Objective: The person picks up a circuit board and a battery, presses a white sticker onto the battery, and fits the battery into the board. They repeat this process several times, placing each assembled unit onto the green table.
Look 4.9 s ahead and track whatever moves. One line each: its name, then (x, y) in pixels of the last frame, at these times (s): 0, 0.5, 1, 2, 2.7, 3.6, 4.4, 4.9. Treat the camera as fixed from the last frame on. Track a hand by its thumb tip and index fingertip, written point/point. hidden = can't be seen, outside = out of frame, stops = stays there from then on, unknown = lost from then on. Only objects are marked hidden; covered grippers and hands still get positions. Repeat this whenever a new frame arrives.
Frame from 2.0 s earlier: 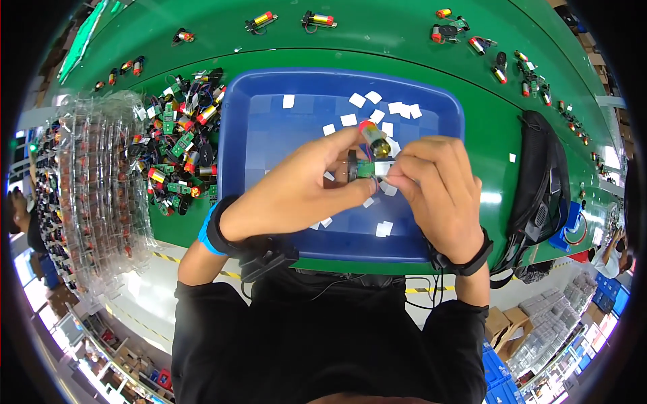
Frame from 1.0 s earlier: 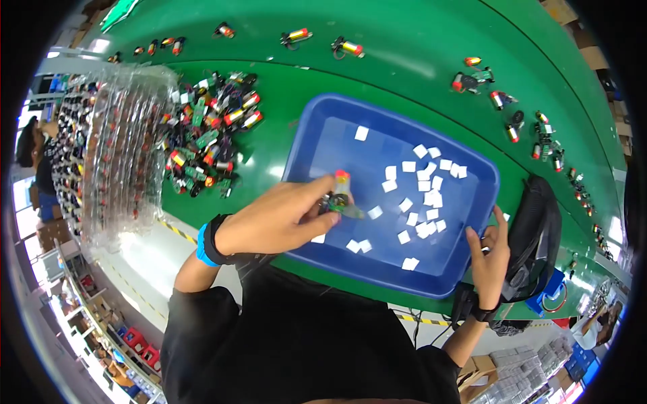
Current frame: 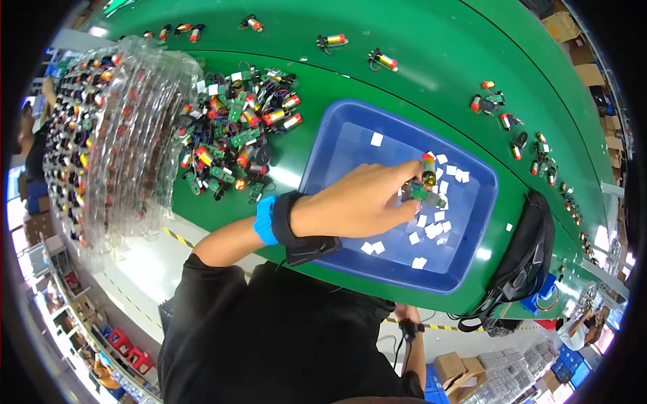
circuit board with red-yellow battery and black cap: (425, 182) (428, 176) (427, 204) (465, 204) (454, 213) (467, 193) (470, 198) (470, 211)
left hand: (416, 213)/(417, 187) (429, 203)/(440, 175) (412, 224)/(423, 209) (455, 197)/(451, 192) (452, 189)/(458, 193) (468, 187)/(474, 166) (456, 213)/(473, 189) (456, 216)/(470, 194)
right hand: (392, 303)/(392, 300) (391, 274)/(392, 271) (393, 312)/(397, 305) (462, 210)/(487, 195) (461, 227)/(469, 214) (467, 210)/(479, 201) (476, 213)/(495, 215) (488, 229)/(510, 221)

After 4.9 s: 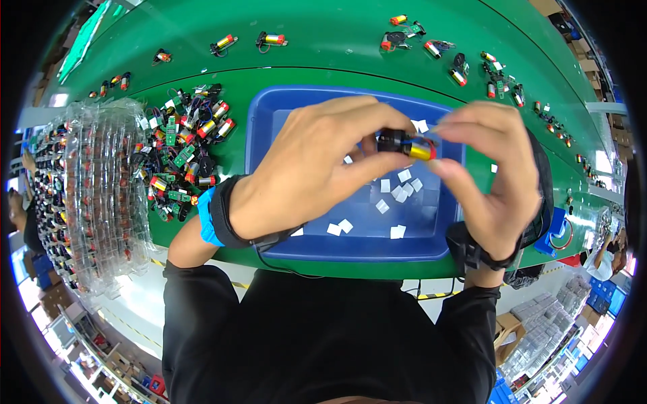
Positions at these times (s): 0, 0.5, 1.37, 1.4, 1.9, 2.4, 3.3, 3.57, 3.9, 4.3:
circuit board with red-yellow battery and black cap: (406, 145) (436, 121) (424, 125) (423, 125) (431, 128) (428, 125) (436, 166) (433, 172) (427, 165) (415, 181)
left hand: (396, 158)/(404, 128) (403, 146)/(410, 107) (398, 146)/(407, 99) (398, 146)/(407, 100) (405, 162)/(406, 106) (389, 143)/(396, 95) (407, 183)/(411, 151) (404, 186)/(406, 160) (414, 177)/(406, 153) (397, 198)/(384, 177)
right hand: (437, 160)/(456, 138) (445, 144)/(459, 136) (422, 150)/(424, 124) (422, 147)/(422, 123) (430, 144)/(422, 122) (424, 143)/(418, 119) (415, 173)/(439, 152) (413, 194)/(438, 165) (419, 185)/(438, 165) (410, 173)/(419, 156)

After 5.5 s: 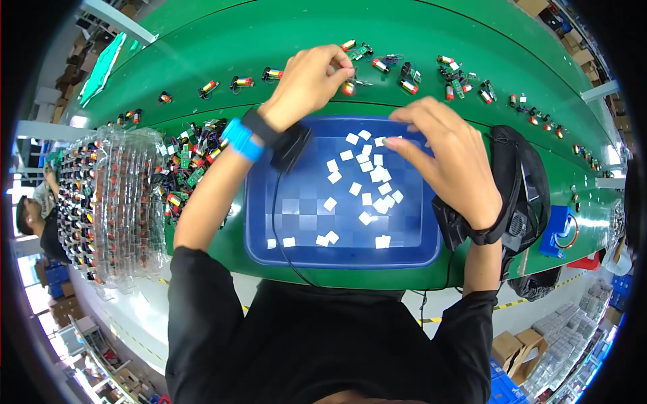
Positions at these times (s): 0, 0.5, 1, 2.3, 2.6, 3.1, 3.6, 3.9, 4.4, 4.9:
circuit board with red-yellow battery and black cap: (350, 84) (344, 123) (340, 123) (347, 143) (349, 146) (330, 150) (330, 142) (332, 136) (335, 140) (328, 141)
left hand: (352, 76)/(345, 68) (361, 166)/(359, 143) (353, 148)/(359, 135) (349, 148)/(345, 137) (347, 163)/(347, 146) (352, 164)/(358, 136) (347, 130)/(359, 118) (352, 145)/(366, 119) (348, 153)/(362, 120) (349, 157)/(363, 137)
right hand: (395, 141)/(404, 119) (400, 158)/(401, 143) (390, 146)/(387, 137) (364, 167)/(374, 136) (376, 167)/(387, 137) (381, 188)/(378, 170) (377, 171)/(368, 160) (378, 162)/(371, 155) (378, 161)/(376, 156) (372, 163)/(375, 155)

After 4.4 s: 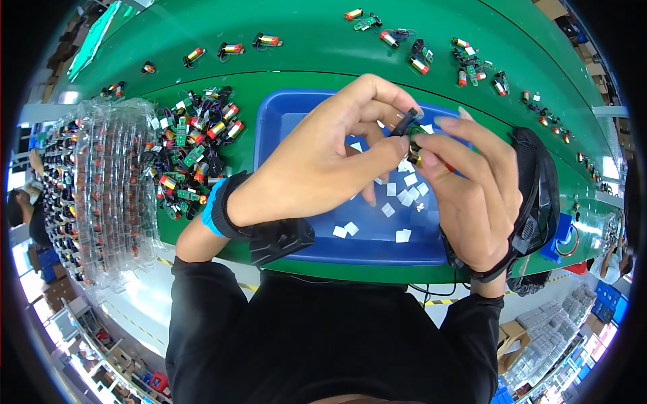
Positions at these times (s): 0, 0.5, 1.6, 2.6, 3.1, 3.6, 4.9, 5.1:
circuit board with red-yellow battery and black cap: (412, 136) (413, 140) (437, 143) (432, 155) (424, 173) (374, 84) (306, 42) (306, 42)
circuit board with red-yellow battery and black cap: (363, 19) (363, 19) (363, 19) (363, 19) (363, 19) (363, 19) (421, 97) (423, 99)
left hand: (395, 143)/(411, 106) (398, 149)/(414, 127) (413, 164)/(415, 120) (406, 174)/(414, 131) (409, 194)/(418, 162) (389, 91)/(375, 92) (416, 130)/(417, 99) (414, 140)/(419, 96)
right hand: (425, 155)/(432, 154) (423, 159)/(436, 155) (448, 165)/(477, 157) (439, 178)/(459, 146) (422, 196)/(445, 172) (404, 131)/(416, 101) (441, 106)/(421, 137) (443, 111)/(426, 141)

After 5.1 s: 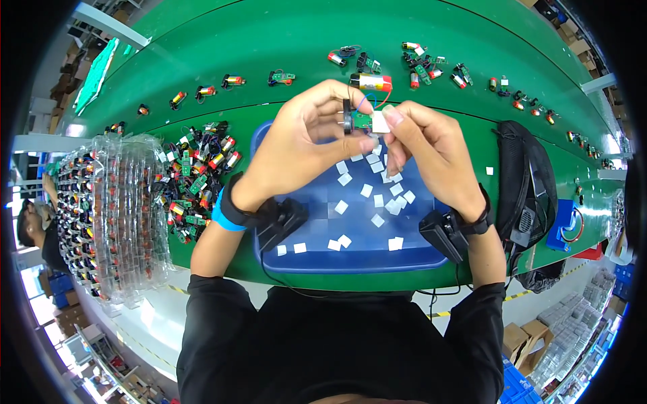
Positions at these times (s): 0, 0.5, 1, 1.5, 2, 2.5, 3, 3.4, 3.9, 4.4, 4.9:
circuit board with red-yellow battery and black cap: (365, 105) (373, 103) (371, 109) (384, 118) (381, 138) (372, 129) (377, 120) (381, 120) (383, 120) (385, 126) (388, 130)
left hand: (371, 141)/(372, 104) (353, 101)/(378, 96) (367, 116)/(366, 114) (376, 144)/(371, 122) (363, 140)/(361, 132) (362, 129)/(375, 104) (378, 138)/(383, 103) (376, 139)/(384, 94) (381, 146)/(381, 99) (376, 148)/(382, 101) (377, 148)/(388, 106)
right hand: (393, 112)/(387, 142) (400, 116)/(390, 132) (399, 133)/(401, 118) (417, 109)/(410, 94) (391, 154)/(395, 133) (397, 153)/(401, 135) (408, 142)/(418, 123) (402, 151)/(431, 115) (412, 136)/(426, 103) (413, 135)/(419, 113) (413, 133)/(421, 114)

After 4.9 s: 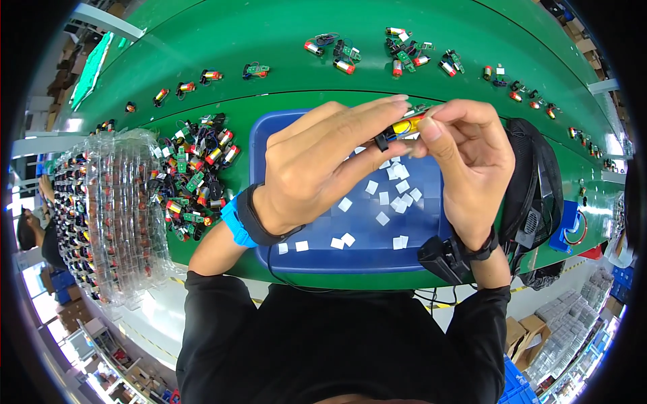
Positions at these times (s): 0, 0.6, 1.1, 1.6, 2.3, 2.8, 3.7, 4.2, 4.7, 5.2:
circuit board with red-yellow battery and black cap: (401, 128) (389, 124) (299, 58) (290, 58) (265, 60) stops
circuit board with red-yellow battery and black cap: (318, 45) (318, 45) (318, 45) (319, 36) (419, 111) (400, 110) (392, 128) (403, 156) (387, 148) (384, 158)
left hand: (384, 143)/(398, 99) (393, 130)/(397, 114) (327, 64)/(318, 67) (313, 31)/(305, 19) (373, 114)/(374, 102) (370, 140)/(372, 123) (385, 137)/(379, 120) (381, 143)/(379, 131) (378, 155)/(377, 121) (382, 163)/(382, 113)
right hand: (424, 128)/(432, 109) (405, 138)/(413, 101) (380, 136)/(381, 105) (384, 146)/(381, 125) (387, 128)/(389, 124) (404, 134)/(391, 142) (410, 143)/(414, 131) (406, 147)/(395, 114) (415, 138)/(411, 116) (410, 161)/(418, 152)

